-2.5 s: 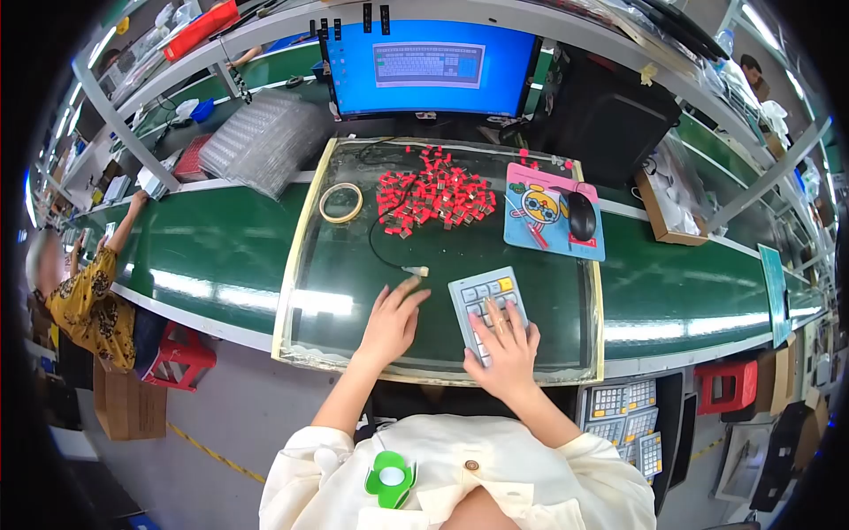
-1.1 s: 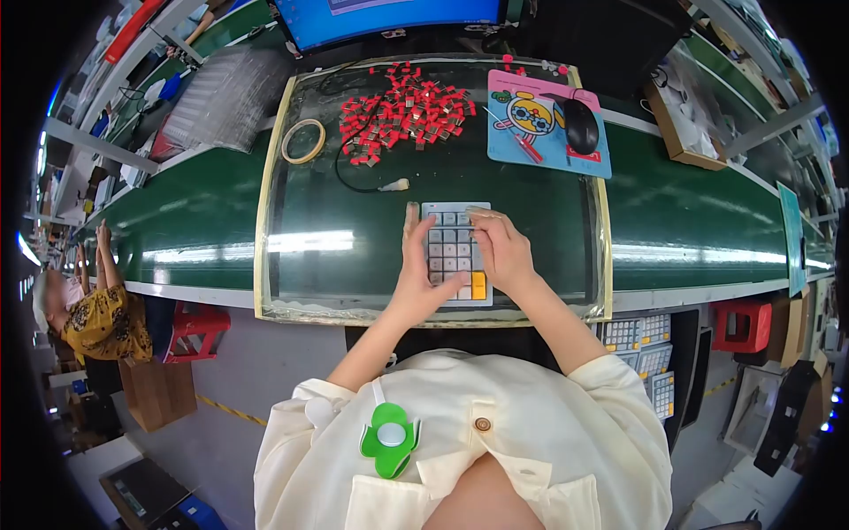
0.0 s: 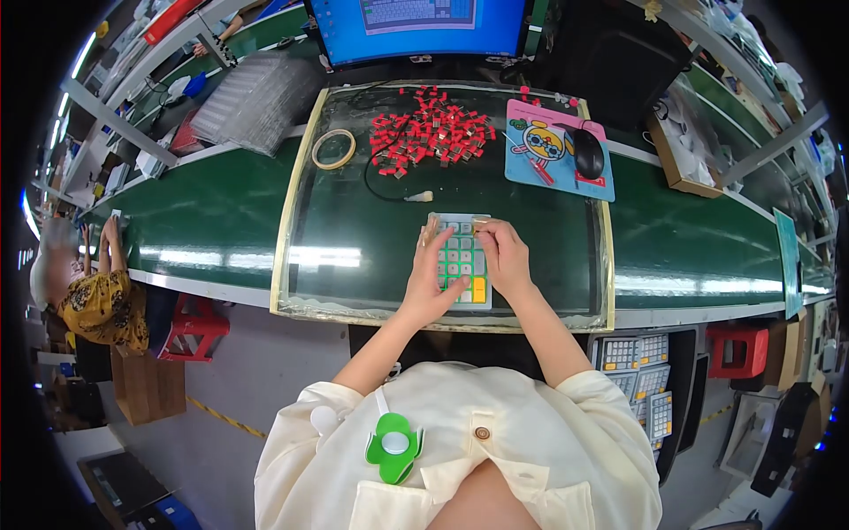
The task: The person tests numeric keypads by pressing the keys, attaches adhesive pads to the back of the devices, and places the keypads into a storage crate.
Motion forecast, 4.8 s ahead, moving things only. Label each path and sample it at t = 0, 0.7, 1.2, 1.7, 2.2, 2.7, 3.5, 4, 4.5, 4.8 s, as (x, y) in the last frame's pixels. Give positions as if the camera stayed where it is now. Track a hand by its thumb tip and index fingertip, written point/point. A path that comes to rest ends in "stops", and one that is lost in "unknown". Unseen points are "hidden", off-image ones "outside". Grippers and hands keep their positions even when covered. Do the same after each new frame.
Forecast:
red USB dongle: hidden hidden hidden hidden hidden hidden (443, 189) (451, 205) stops
black USB extension cable: (385, 197) (385, 197) (385, 197) (385, 197) (385, 197) (385, 197) (430, 190) (439, 204) (398, 203) (398, 203)
left hand: (464, 280)/(449, 231) (464, 280)/(451, 233) (464, 281)/(441, 231) (464, 280)/(441, 230) (464, 280)/(442, 231) (464, 273)/(439, 225) (435, 199)/(436, 186) (441, 211)/(444, 200) (451, 320)/(428, 243) (454, 317)/(429, 242)
right hand: (479, 236)/(482, 230) (482, 234)/(484, 231) (482, 235)/(483, 229) (482, 234)/(482, 229) (481, 235)/(482, 230) (484, 233)/(484, 227) (448, 192)/(451, 186) (451, 208)/(466, 206) (563, 157)/(582, 137) (565, 156)/(585, 136)

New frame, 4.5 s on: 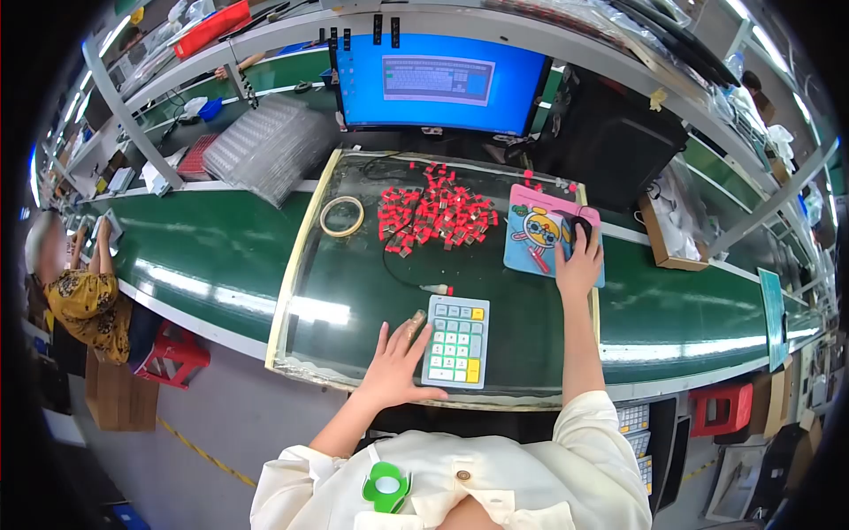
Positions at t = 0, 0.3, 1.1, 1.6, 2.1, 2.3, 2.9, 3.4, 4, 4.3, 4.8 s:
grey numeric keypad with yellow keys: (456, 342) (456, 342) (456, 342) (456, 342) (456, 342) (456, 342) (456, 345) (492, 349) (478, 347) stops
red USB dongle: (448, 290) (448, 290) (448, 290) (448, 290) (448, 290) (448, 290) (448, 290) (446, 266) (464, 314) (478, 315) (474, 317)
black USB extension cable: (402, 281) (402, 281) (402, 281) (402, 281) (402, 281) (402, 281) (434, 288) (387, 256) (402, 273) stops
left hand: (445, 396)/(428, 325) (447, 394)/(430, 323) (444, 388)/(429, 323) (443, 383)/(430, 323) (441, 380)/(428, 324) (446, 392)/(429, 325) (432, 290)/(444, 266) (435, 270)/(438, 261) (459, 317)/(455, 310) (467, 318)/(469, 313) (477, 327)/(480, 312)
right hand: (559, 245)/(579, 226) (561, 243)/(582, 225) (428, 369)/(439, 328) (407, 424)/(406, 376) (411, 411)/(414, 371) (429, 356)/(448, 320) (456, 352)/(475, 322) (487, 389)/(498, 346) (476, 311)/(491, 301) (479, 309)/(491, 300) (494, 302)/(491, 297)

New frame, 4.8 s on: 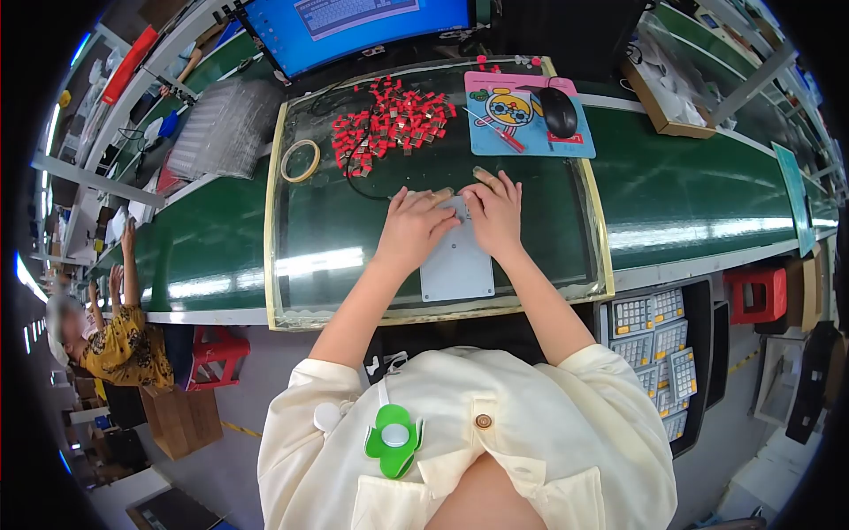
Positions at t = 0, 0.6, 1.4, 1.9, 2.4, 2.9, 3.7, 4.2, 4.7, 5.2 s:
grey numeric keypad with yellow keys: (455, 249) (443, 257) (449, 273) (238, 289) (230, 281) (209, 261) stops
grey numeric keypad with yellow keys: hidden hidden hidden hidden (680, 314) (414, 279) (432, 245) (438, 254) stops
red USB dongle: (448, 216) (445, 219) (434, 236) hidden hidden hidden (207, 241) stops
red USB dongle: hidden hidden hidden hidden hidden hidden (474, 169) (466, 184) (459, 201) (450, 219)
left hand: (452, 226)/(452, 209) (418, 229)/(433, 207) (407, 282)/(386, 236) (226, 302)/(235, 299) (265, 238)/(266, 224) (390, 232)/(400, 227) (397, 211)/(394, 202) (436, 262)/(403, 212) (446, 277)/(417, 220) (446, 275)/(426, 226)
right hand: (467, 195)/(464, 191) (471, 221)/(463, 215) (557, 235)/(551, 226) (632, 317)/(657, 322) (703, 324)/(703, 312) (429, 181)/(418, 165) (479, 172)/(476, 167) (451, 231)/(452, 224) (446, 225)/(453, 214) (443, 227)/(454, 222)

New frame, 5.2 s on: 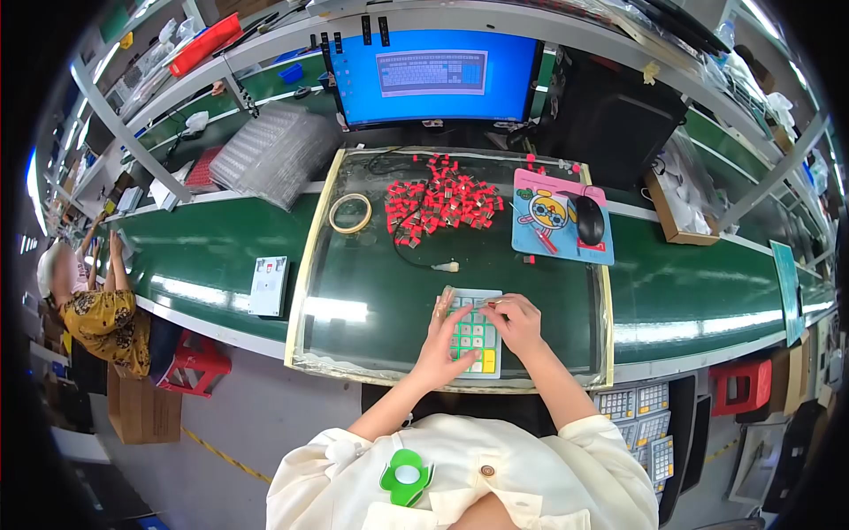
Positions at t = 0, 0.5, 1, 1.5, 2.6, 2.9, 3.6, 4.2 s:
red USB dongle: (490, 305) (483, 314) (490, 301) (496, 297) (494, 296) (470, 270) (476, 281) (473, 279)
black USB extension cable: (413, 262) (413, 262) (413, 262) (413, 262) (413, 262) (445, 265) (462, 276) (424, 271)
right hand: (481, 311)/(493, 309) (481, 313)/(490, 306) (491, 303)/(491, 294) (489, 301)/(498, 291) (489, 302)/(497, 293) (470, 276)/(473, 270) (483, 274)/(491, 250) (566, 226)/(584, 208)

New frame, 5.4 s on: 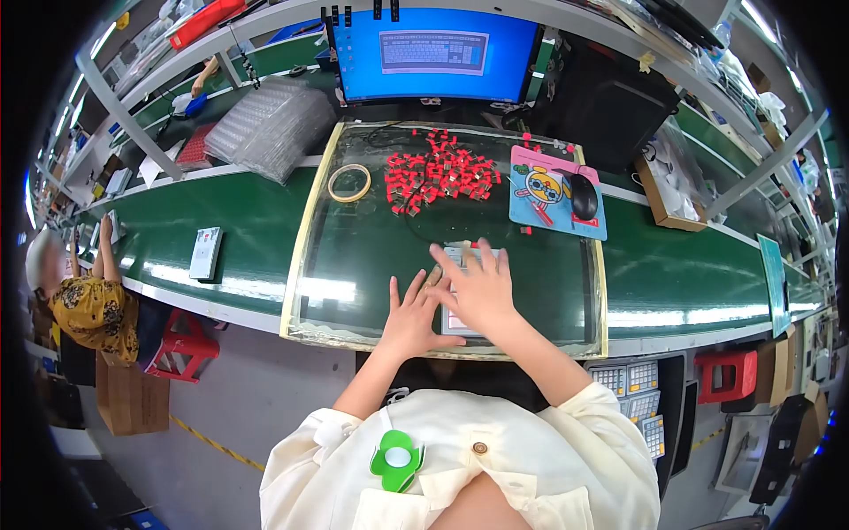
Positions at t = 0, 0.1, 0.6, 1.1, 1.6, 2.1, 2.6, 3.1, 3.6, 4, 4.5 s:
grey numeric keypad with yellow keys: (471, 293) (471, 293) (471, 293) (471, 293) (496, 293) (493, 304) (491, 304) (490, 305) (486, 308) (490, 308) (493, 310)
red USB dongle: (474, 244) (474, 244) (474, 244) (474, 244) (475, 244) (467, 226) (472, 225) (498, 280) hidden hidden hidden
black USB extension cable: (423, 237) (423, 237) (423, 237) (423, 237) (459, 242) (404, 233) (403, 234) (413, 236) stops
left hand: (457, 341)/(445, 277) (457, 340)/(445, 276) (457, 339)/(445, 277) (461, 348)/(444, 275) (466, 244)/(468, 229) (464, 232)/(465, 227) (462, 231)/(468, 228) (490, 290)/(483, 283) (494, 284)/(496, 275) (493, 285)/(495, 274) (488, 293)/(493, 275)
right hand: (433, 309)/(439, 260) (432, 316)/(437, 270) (425, 369)/(427, 323) (447, 306)/(464, 272) (469, 335)/(474, 293) (519, 279)/(532, 249) (500, 266)/(518, 267) (498, 264)/(514, 269) (503, 262)/(508, 263) (512, 304)/(522, 289) (514, 299)/(520, 291)

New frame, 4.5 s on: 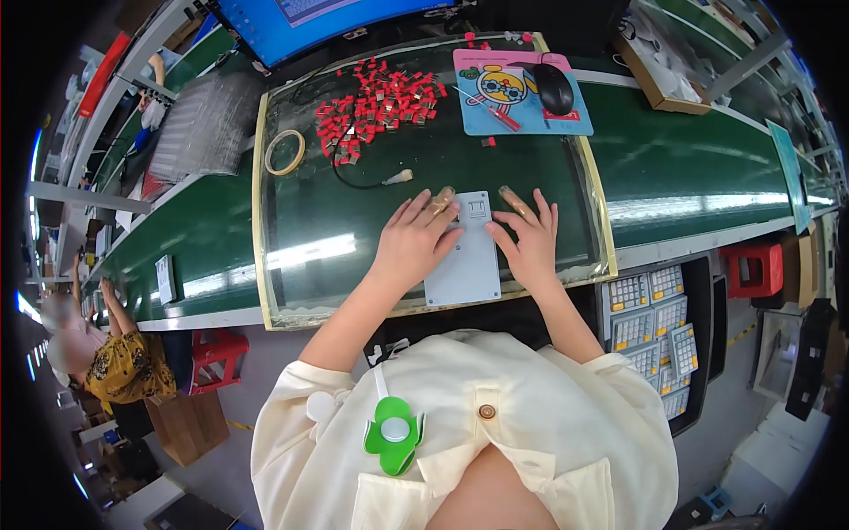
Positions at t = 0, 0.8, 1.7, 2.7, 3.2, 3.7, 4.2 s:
grey numeric keypad with yellow keys: (462, 249) (456, 251) (439, 263) (429, 264) (430, 262) (433, 266) (432, 292)
red USB dongle: hidden (443, 217) hidden hidden hidden (396, 276) hidden
left hand: (452, 230)/(452, 208) (446, 235)/(422, 199) (428, 275)/(423, 245) (420, 275)/(422, 248) (420, 272)/(422, 250) (398, 248)/(388, 223) (408, 267)/(405, 252)
right hand: (486, 230)/(495, 216) (464, 273)/(490, 231) (446, 273)/(452, 239) (442, 272)/(434, 248) (443, 272)/(436, 244) (458, 245)/(462, 223) (450, 276)/(458, 246)

